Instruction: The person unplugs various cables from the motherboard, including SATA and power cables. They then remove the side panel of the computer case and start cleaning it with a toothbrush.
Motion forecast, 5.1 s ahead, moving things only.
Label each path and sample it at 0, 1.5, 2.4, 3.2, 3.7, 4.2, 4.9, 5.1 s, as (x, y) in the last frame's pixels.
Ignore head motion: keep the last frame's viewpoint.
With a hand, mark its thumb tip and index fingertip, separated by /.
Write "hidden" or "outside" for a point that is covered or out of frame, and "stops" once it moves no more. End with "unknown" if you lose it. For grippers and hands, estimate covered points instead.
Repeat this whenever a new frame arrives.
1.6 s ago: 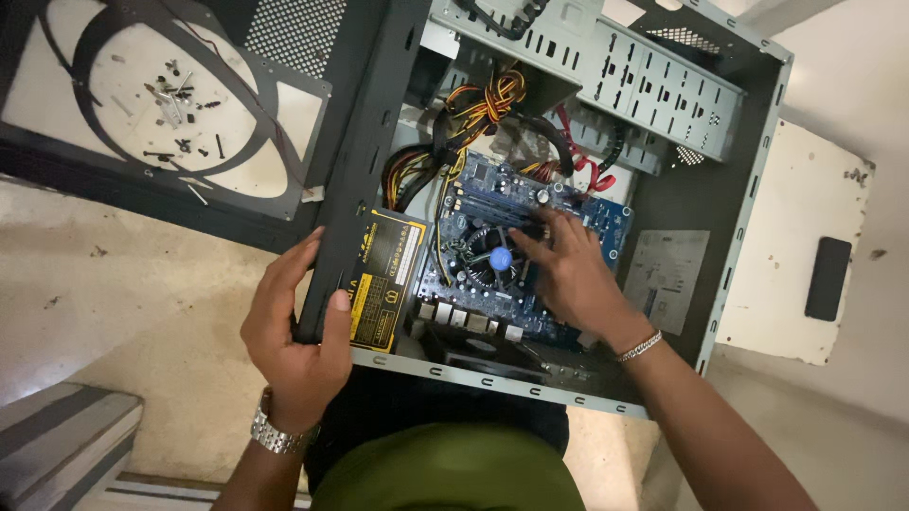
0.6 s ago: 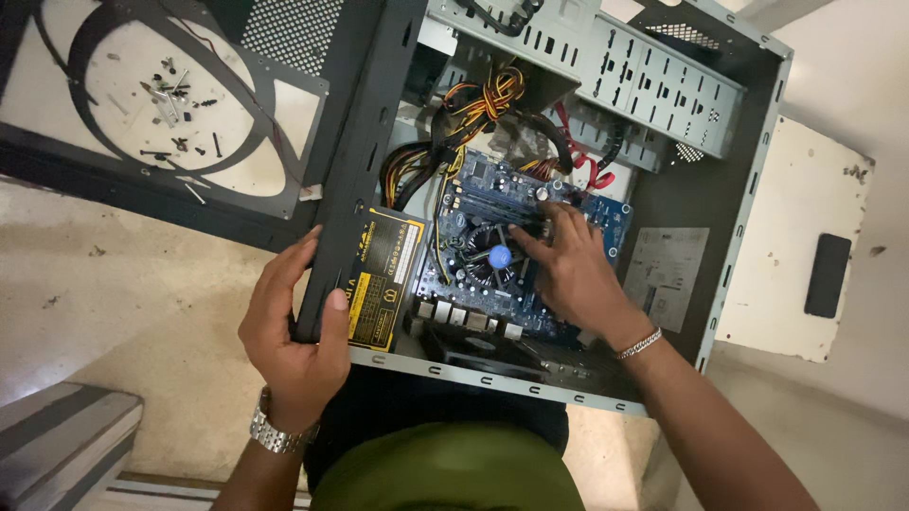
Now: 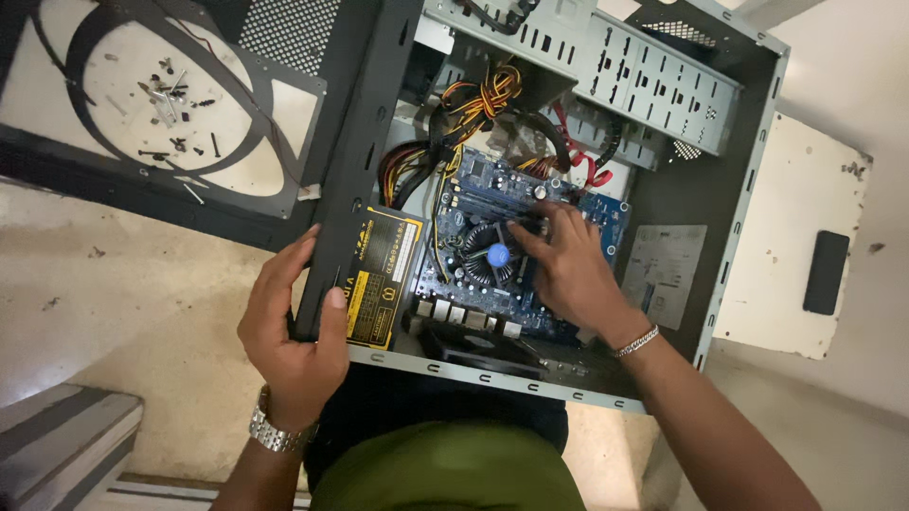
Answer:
open computer case: (537, 196) (547, 201) (586, 197) (563, 181) (574, 181) (559, 198) (556, 180) (557, 178)
thin fan wire with white connector: hidden hidden (588, 335) (588, 335) (588, 335) (588, 335) (632, 269) (717, 185)
left hand: (335, 288)/(309, 244) (330, 294)/(311, 250) (467, 309)/(520, 247) (513, 241)/(539, 207) (508, 245)/(526, 216) (500, 284)/(535, 217) (450, 347)/(457, 285) (450, 339)/(456, 282)
right hand: (551, 263)/(513, 219) (570, 241)/(556, 227) (653, 381)/(637, 387) (648, 373)/(633, 389) (655, 378)/(644, 397) (638, 374)/(635, 400) (675, 336)/(679, 293) (749, 326)/(756, 330)

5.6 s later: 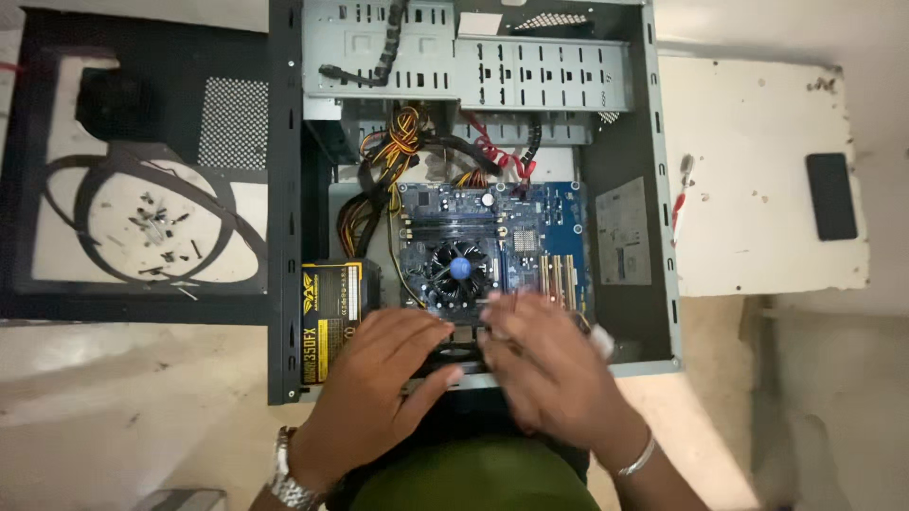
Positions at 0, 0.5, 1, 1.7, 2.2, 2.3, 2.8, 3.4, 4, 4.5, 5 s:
open computer case: (469, 192) (478, 190) (496, 195) (507, 193) (523, 194) (525, 194) (544, 195) (552, 205) (544, 210) (501, 206) (482, 201)
thin fan wire with white connector: (601, 341) (584, 309) hidden hidden hidden hidden hidden hidden hidden hidden (567, 329)
yellow and black power cable bundle: (401, 142) (401, 142) (409, 134) (400, 143) (406, 136) (414, 136) (399, 132) (433, 142) (402, 131) (388, 149) (388, 149)
left hand: (461, 374)/(454, 332) (456, 353)/(449, 316) (439, 231)/(470, 182) (451, 195)/(455, 191) (476, 166)/(482, 159) (492, 182)/(507, 171) (469, 173)/(471, 168) (454, 195)/(484, 173) (412, 173)/(423, 144) outside outside
right hand: (483, 359)/(483, 330) (598, 342)/(608, 346) (605, 329)/(608, 329) (608, 321)/(598, 322) (604, 325)/(597, 318) (602, 328)/(601, 317) (604, 335)/(599, 322) (612, 337)/(609, 318) (620, 329)/(620, 334) (620, 329)/(611, 305) (612, 321)/(603, 315)

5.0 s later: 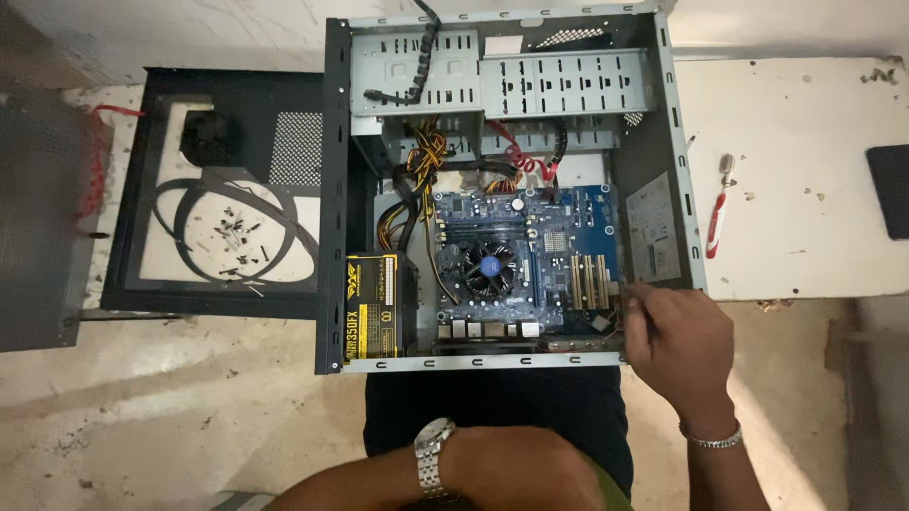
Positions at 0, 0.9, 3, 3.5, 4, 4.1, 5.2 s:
open computer case: (504, 192) (503, 191) hidden (528, 196) (516, 195) (514, 197) (492, 192)
black coiled SATA cable: (423, 62) (423, 62) (423, 62) (423, 62) (423, 62) (423, 62) (560, 133)
left hand: outside outside (247, 254)/(235, 243) (248, 314)/(253, 339) (351, 169)/(347, 167) (391, 134)/(380, 131) (548, 142)/(546, 99)

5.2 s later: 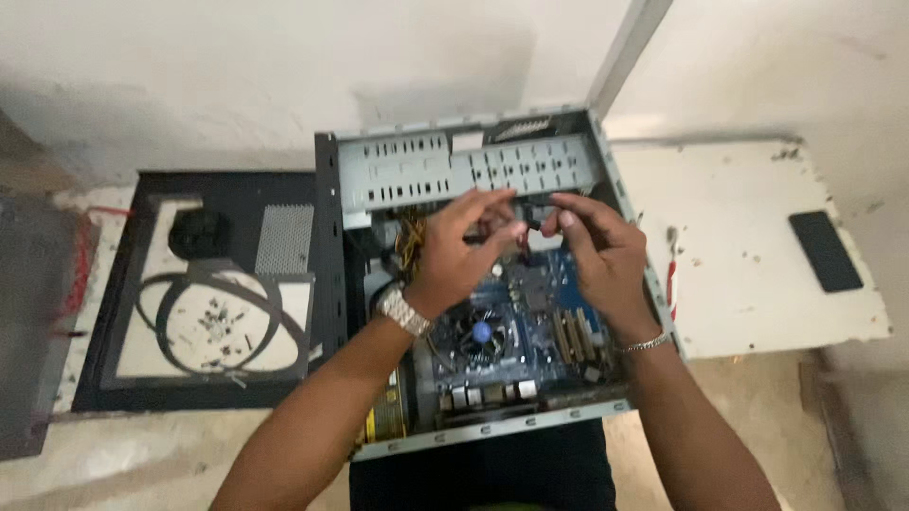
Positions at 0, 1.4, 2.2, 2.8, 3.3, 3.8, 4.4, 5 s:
black coiled SATA cable: (528, 210) (559, 238) (520, 232) (522, 237) (537, 251) (538, 246) (542, 252) (540, 232)
left hand: (522, 224)/(515, 189) (521, 222)/(525, 213) (513, 239)/(506, 220) (510, 248)/(510, 232) (506, 298)/(497, 303) (506, 240)/(510, 237) (508, 227)/(519, 236) (513, 220)/(517, 212)
right hand: (564, 214)/(550, 196) (540, 235)/(537, 209) (542, 253)/(542, 247) (540, 249)/(539, 246) (543, 241)/(553, 253) (544, 243)/(548, 256) (544, 255)/(549, 261) (547, 254)/(554, 254)

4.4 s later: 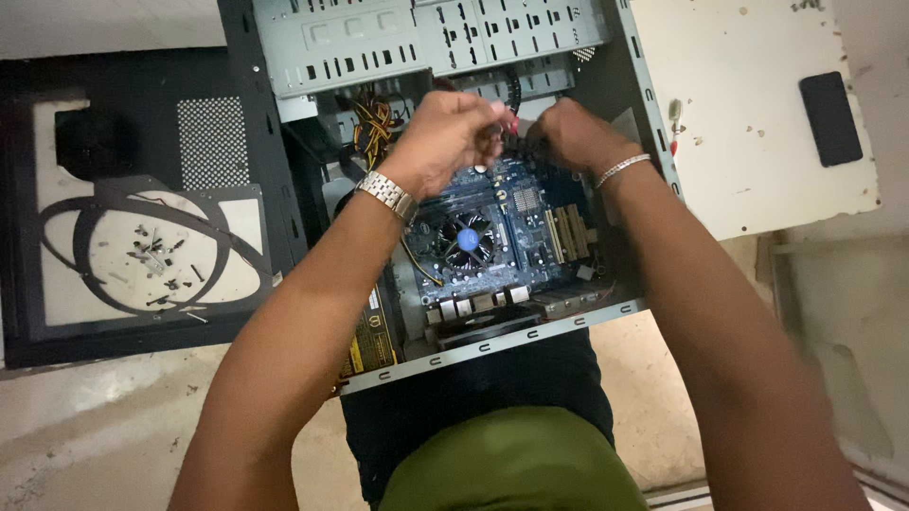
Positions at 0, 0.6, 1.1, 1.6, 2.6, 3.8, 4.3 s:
black coiled SATA cable: (531, 142) (528, 117) (527, 124) (525, 125) (542, 101) (533, 140) (533, 144)
red coiled SATA cable: (506, 121) (501, 124) (494, 128) (486, 133) (622, 95) (424, 152) (421, 151)
left hand: (499, 110)/(512, 121) (505, 99)/(508, 89) (513, 105)/(511, 91) (515, 107)/(513, 91) (520, 126)/(521, 65) (505, 139)/(485, 140) (503, 146)/(486, 144)
right hand: (535, 145)/(540, 153) (538, 144)/(546, 143) (552, 141)/(557, 150) (533, 144)/(539, 149) (562, 108)/(533, 47) (536, 138)/(545, 135) (536, 144)/(546, 140)

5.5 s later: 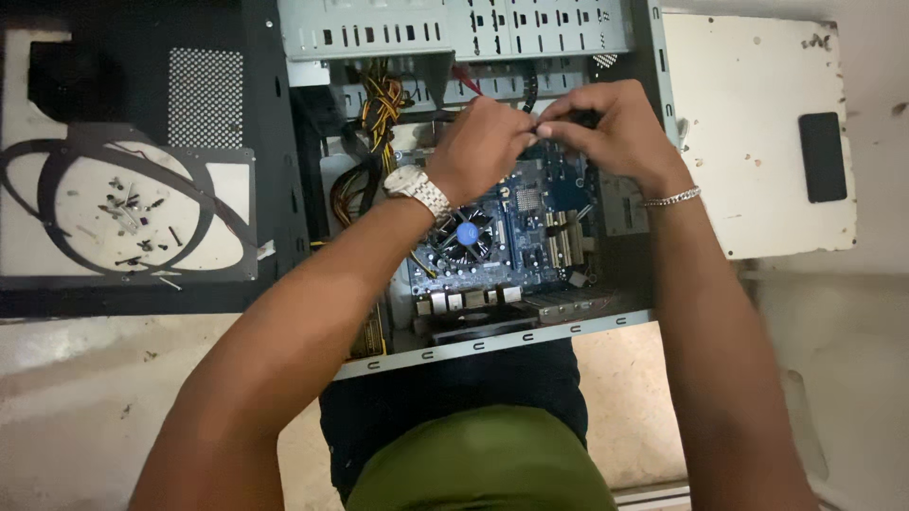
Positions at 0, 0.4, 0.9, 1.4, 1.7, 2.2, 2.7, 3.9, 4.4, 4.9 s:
open computer case: (476, 156) (476, 156) (476, 156) (476, 156) (476, 156) (476, 156) (476, 156) (476, 156) (477, 174) (517, 124)
black coiled SATA cable: (568, 121) (553, 149) (539, 147) (543, 152) (550, 157) (548, 132) (526, 86) (515, 103) stops
red coiled SATA cable: (472, 85) (514, 128) (520, 129) (519, 128) (509, 121) (501, 118) (493, 110) (492, 131) stops
left hand: (537, 136)/(527, 158) (488, 133)/(496, 139) (505, 133)/(495, 141) (498, 147)/(482, 155) (490, 133)/(473, 155) (492, 134)/(471, 152) (499, 158)/(474, 169) (286, 373)/(235, 318) (328, 355)/(291, 307) (169, 345)/(180, 340)
right hand: (537, 129)/(540, 126) (555, 146)/(560, 154) (538, 142)/(548, 150) (534, 138)/(531, 141) (559, 176)/(570, 150) (569, 120)/(574, 136) (532, 123)/(516, 108) (597, 308)/(590, 294) unknown

